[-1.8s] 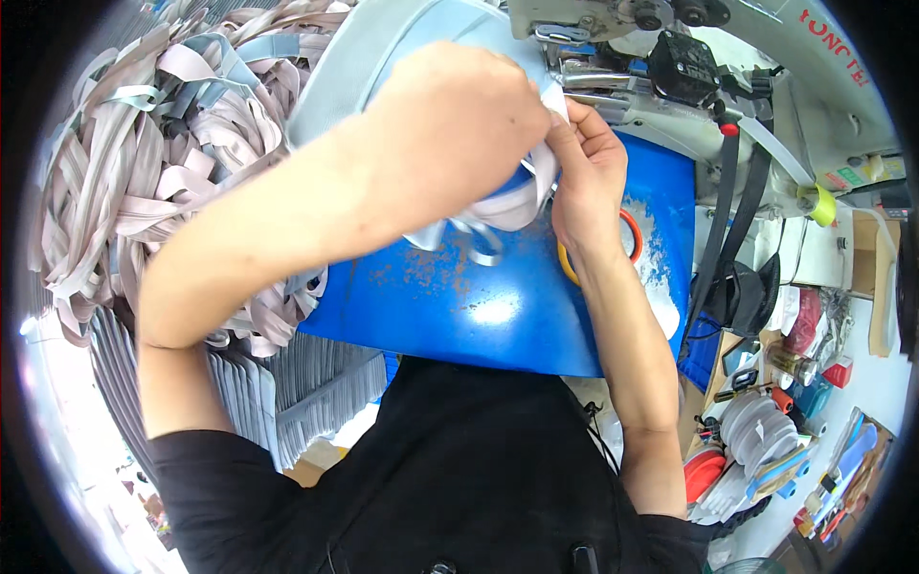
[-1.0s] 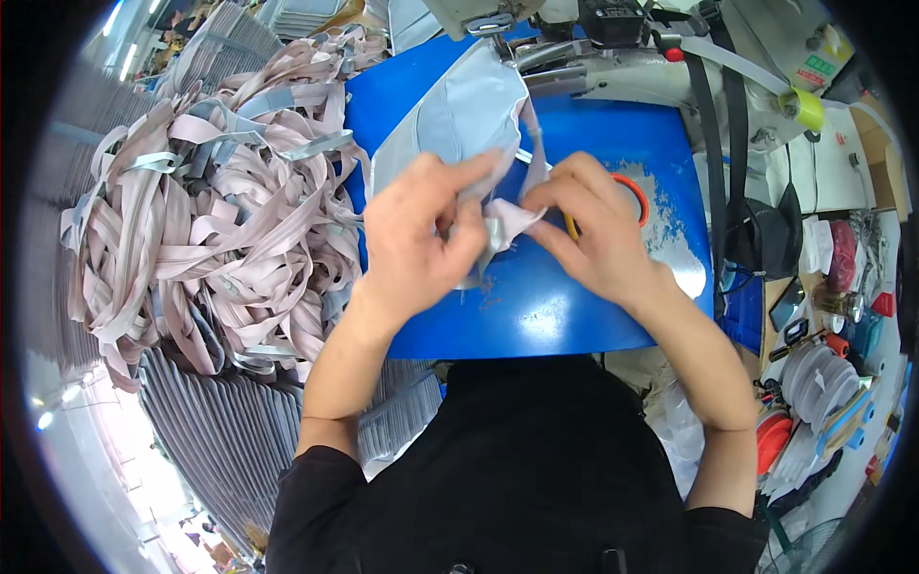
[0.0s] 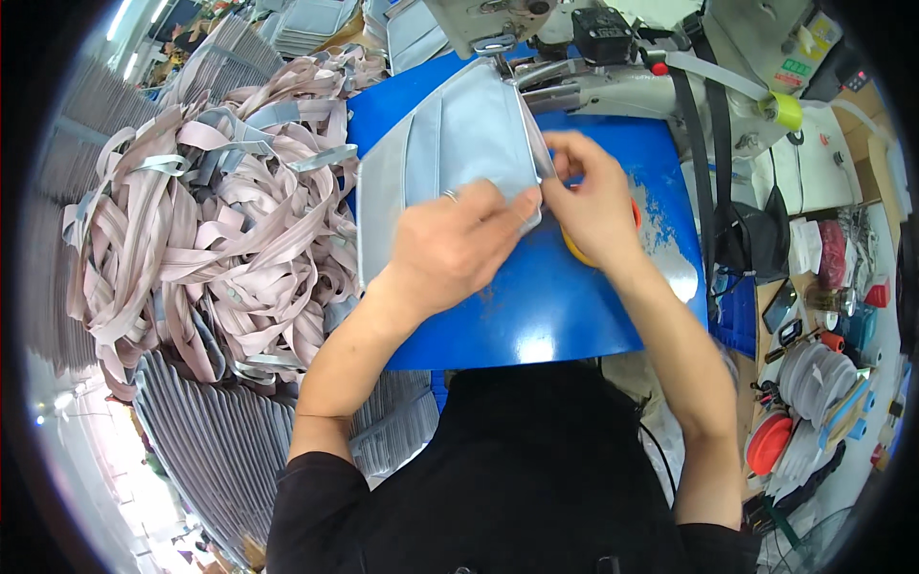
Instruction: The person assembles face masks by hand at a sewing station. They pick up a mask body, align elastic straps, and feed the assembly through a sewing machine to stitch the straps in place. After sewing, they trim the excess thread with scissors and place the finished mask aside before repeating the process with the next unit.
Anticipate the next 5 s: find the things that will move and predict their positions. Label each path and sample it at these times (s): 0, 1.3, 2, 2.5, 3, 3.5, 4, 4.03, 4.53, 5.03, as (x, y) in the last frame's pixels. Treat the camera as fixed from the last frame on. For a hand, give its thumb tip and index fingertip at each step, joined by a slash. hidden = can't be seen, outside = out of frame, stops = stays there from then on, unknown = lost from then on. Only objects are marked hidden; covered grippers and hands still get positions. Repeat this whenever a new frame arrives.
grey and pink pouch panel with mesh pocket: (445, 161) (448, 93) (411, 176) (472, 199) (496, 192) (477, 149) (449, 163) (450, 162) (427, 157) (398, 100)
left hand: (509, 230)/(532, 198) (438, 139)/(499, 103) (470, 127)/(493, 96) (505, 132)/(502, 113) (502, 173)/(519, 129) (447, 135)/(450, 95) (375, 207)/(363, 168) (372, 206)/(361, 167) (366, 201)/(354, 159) (344, 134)/(333, 98)
right hand: (541, 182)/(544, 149) (502, 126)/(507, 111) (513, 110)/(513, 113) (517, 106)/(511, 113) (532, 159)/(522, 145) (525, 112)/(507, 112) (653, 78)/(624, 92) (655, 75)/(628, 91) (535, 180)/(524, 164) (528, 133)/(512, 124)

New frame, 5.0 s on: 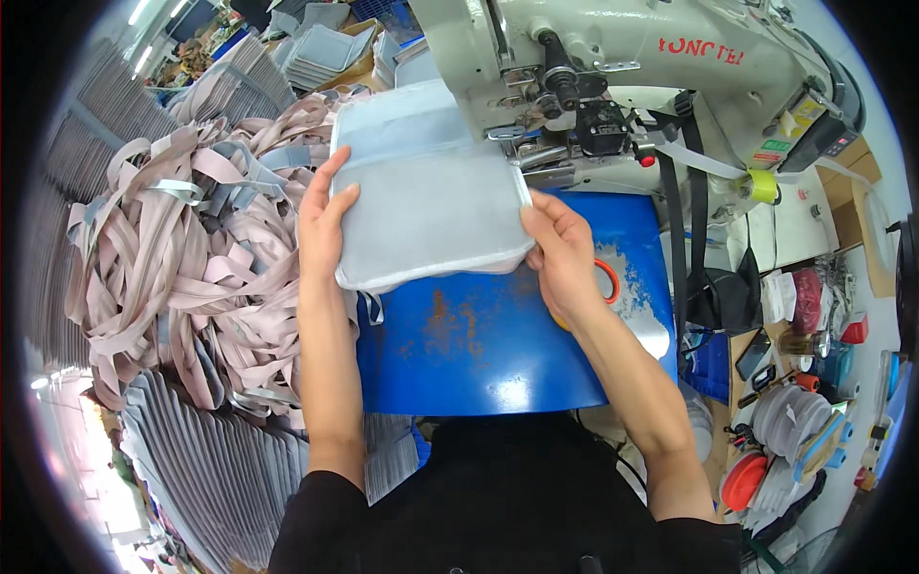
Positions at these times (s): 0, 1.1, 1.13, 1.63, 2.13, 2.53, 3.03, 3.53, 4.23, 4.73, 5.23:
grey and pink pouch panel with mesh pocket: (428, 187) (402, 215) (402, 215) (406, 220) (398, 243) (467, 348) (462, 367) (492, 457) (492, 457) (381, 312) (400, 357)
plain blue-grey fabric panel: hidden hidden hidden hidden hidden hidden (162, 498) (321, 433) (489, 415) (467, 359) (466, 394)
scissors with red and yellow handles: (603, 281) (603, 281) (603, 281) (557, 281) (571, 270) (599, 276) (603, 261) stops
left hand: (358, 189)/(350, 151) (387, 246)/(371, 228) (385, 247)/(369, 230) (390, 243)/(382, 226) (378, 248)/(375, 231) (433, 414)/(458, 385) (162, 480)/(135, 473) (376, 537)/(370, 521) (416, 333)/(411, 347) (399, 291)/(398, 287) (412, 357)/(398, 347)
right hand: (527, 208)/(513, 197) (851, 149)/(846, 141) (840, 170)/(837, 162) (568, 314)/(574, 263) (562, 284)/(583, 247) (634, 277)/(623, 253) (493, 261)/(490, 248) (418, 262)/(387, 291) (506, 346)/(513, 351) (490, 295)/(495, 286) (542, 333)/(550, 320)

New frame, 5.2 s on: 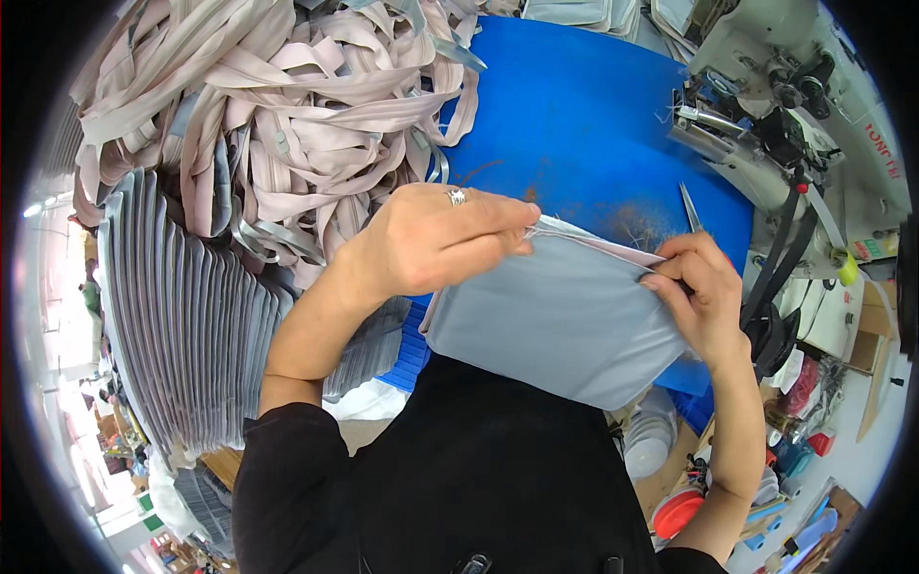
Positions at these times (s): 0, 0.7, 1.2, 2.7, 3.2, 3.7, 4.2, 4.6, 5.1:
grey and pink pouch panel with mesh pocket: (589, 241) (671, 216) hidden hidden hidden hidden (672, 136) (682, 119) (742, 147)
plain blue-grey fabric panel: (553, 316) (571, 291) (589, 178) (624, 97) (628, 82) (618, 83) (575, 40) (595, 58) (617, 54)
left hand: (512, 249)/(508, 230) (538, 195)/(516, 188) (660, 77)/(644, 68) (654, 187)/(674, 172) (669, 172)/(679, 171) (650, 192)/(656, 168) (592, 38)/(614, 50) (581, 153)/(595, 128) (653, 197)/(677, 193)
right hand: (645, 284)/(661, 275) (656, 274)/(668, 247) (665, 189)/(652, 192) (682, 129)/(668, 137) (670, 168)/(664, 163) (673, 120)/(665, 124) (668, 116)/(659, 122) (682, 125)/(669, 126) (661, 143)/(658, 141)

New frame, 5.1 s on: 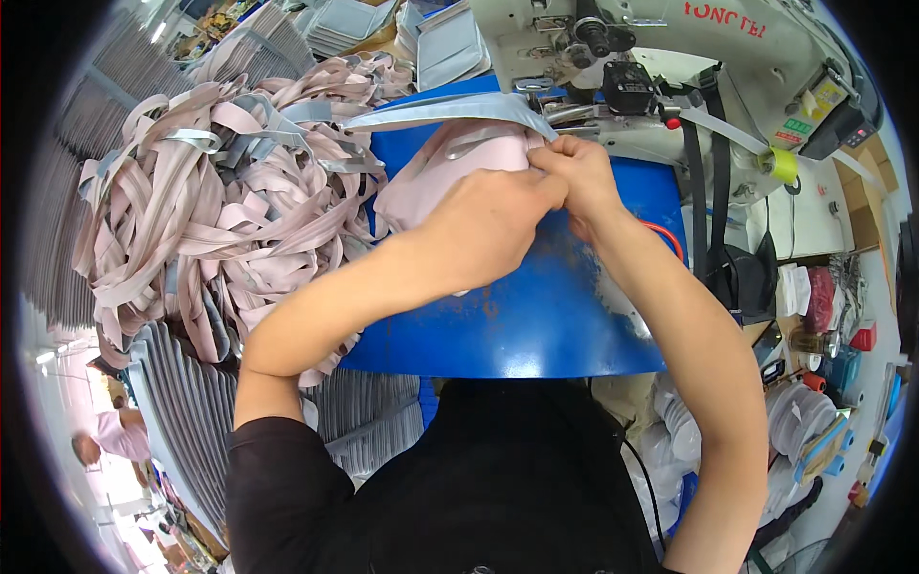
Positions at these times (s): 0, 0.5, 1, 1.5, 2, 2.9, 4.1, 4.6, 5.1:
grey and pink pouch panel with mesh pocket: (445, 179) (470, 198) (501, 229) (527, 246) (554, 236) (432, 210) (459, 212) (526, 271) hidden
plain blue-grey fabric panel: (452, 110) (491, 115) (406, 114) (427, 171) (469, 171) (458, 140) (486, 101) (448, 182) (493, 209)
left hand: (526, 217)/(545, 203) (432, 120)/(509, 125) (470, 169)/(507, 137) (536, 168)/(539, 131) (526, 234)/(549, 210) (513, 213)/(526, 165) (479, 137)/(518, 119) (535, 171)/(536, 149) (559, 312)/(570, 273)
right hand: (533, 160)/(534, 158) (536, 167)/(530, 147) (536, 156)/(533, 139) (533, 154)/(534, 144) (555, 231)/(551, 210) (528, 138)/(532, 137) (533, 147)/(532, 143) (539, 148)/(536, 139) (567, 281)/(562, 251)

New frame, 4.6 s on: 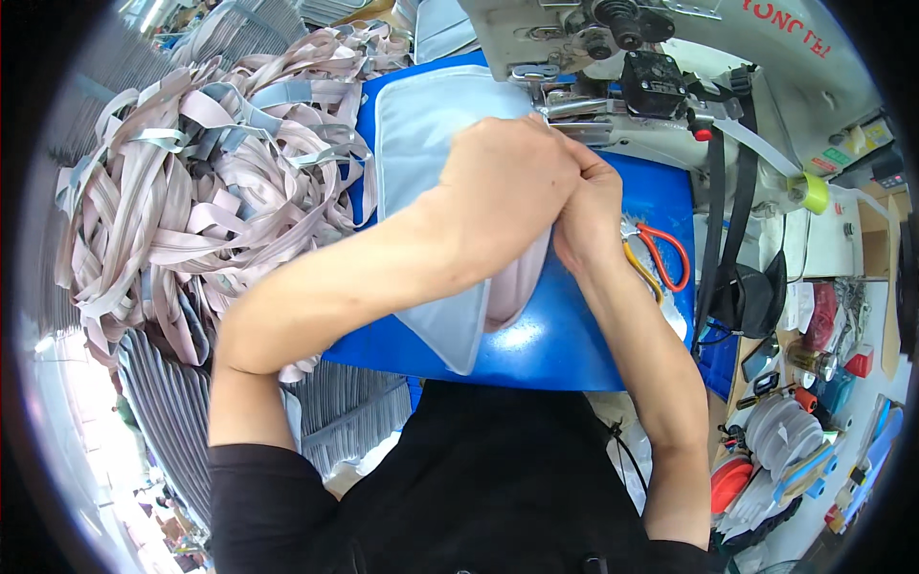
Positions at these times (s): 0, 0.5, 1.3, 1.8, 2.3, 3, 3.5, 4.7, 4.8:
grey and pink pouch panel with mesh pocket: (514, 284) hidden hidden (458, 172) (440, 189) hidden hidden hidden hidden
plain blue-grey fabric panel: (431, 179) (481, 212) (441, 122) (456, 101) (475, 93) (374, 67) (375, 132) (416, 136) (407, 129)
left hand: (532, 172)/(535, 147) (548, 333)/(563, 297) (507, 201)/(545, 176) (412, 147)/(481, 103) (445, 139)/(509, 128) (464, 140)/(495, 118) (504, 186)/(509, 159) (528, 179)/(556, 153) (527, 163)/(555, 137)
right hand: (539, 143)/(536, 130) (560, 295)/(557, 260) (543, 177)/(532, 160) (523, 131)/(527, 132) (521, 161)/(533, 139) (530, 142)/(534, 131) (534, 143)/(534, 130) (542, 155)/(531, 145) (538, 145)/(531, 138)

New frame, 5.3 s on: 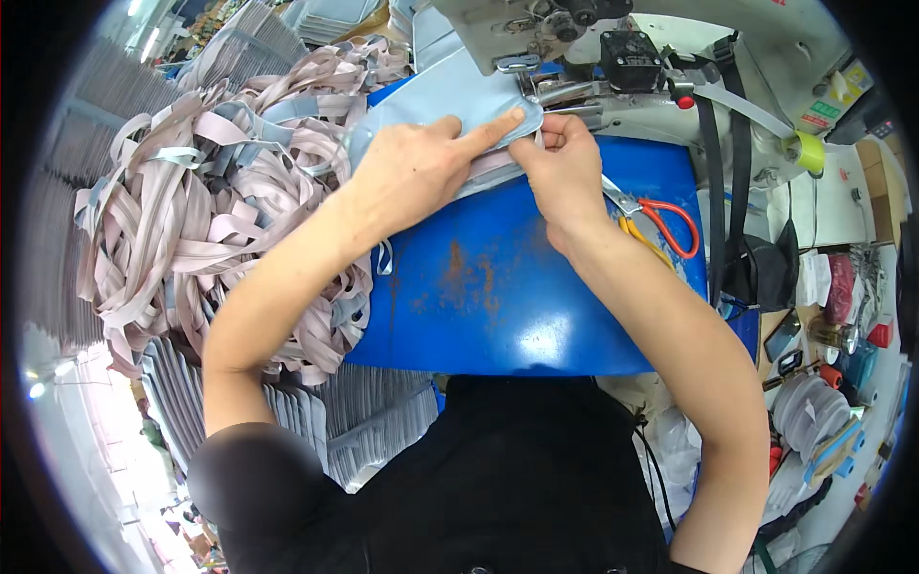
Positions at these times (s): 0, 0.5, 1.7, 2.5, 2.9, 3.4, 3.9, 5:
plain blue-grey fabric panel: (445, 108) (413, 74) (499, 225) (465, 189) (461, 190) (455, 187) (439, 124) (445, 146)
left hand: (461, 163)/(512, 118) (472, 136)/(512, 117) (514, 163)/(514, 129) (391, 193)/(392, 171) (375, 198)/(373, 166) (381, 224)/(368, 187) (375, 139)/(367, 113) (416, 199)/(393, 178)
right hand: (516, 139)/(526, 129) (530, 130)/(532, 124) (544, 152)/(547, 144) (552, 125)/(535, 124) (688, 101)/(652, 116) (569, 215)/(553, 188) (555, 136)/(543, 130) (725, 234)/(736, 193)

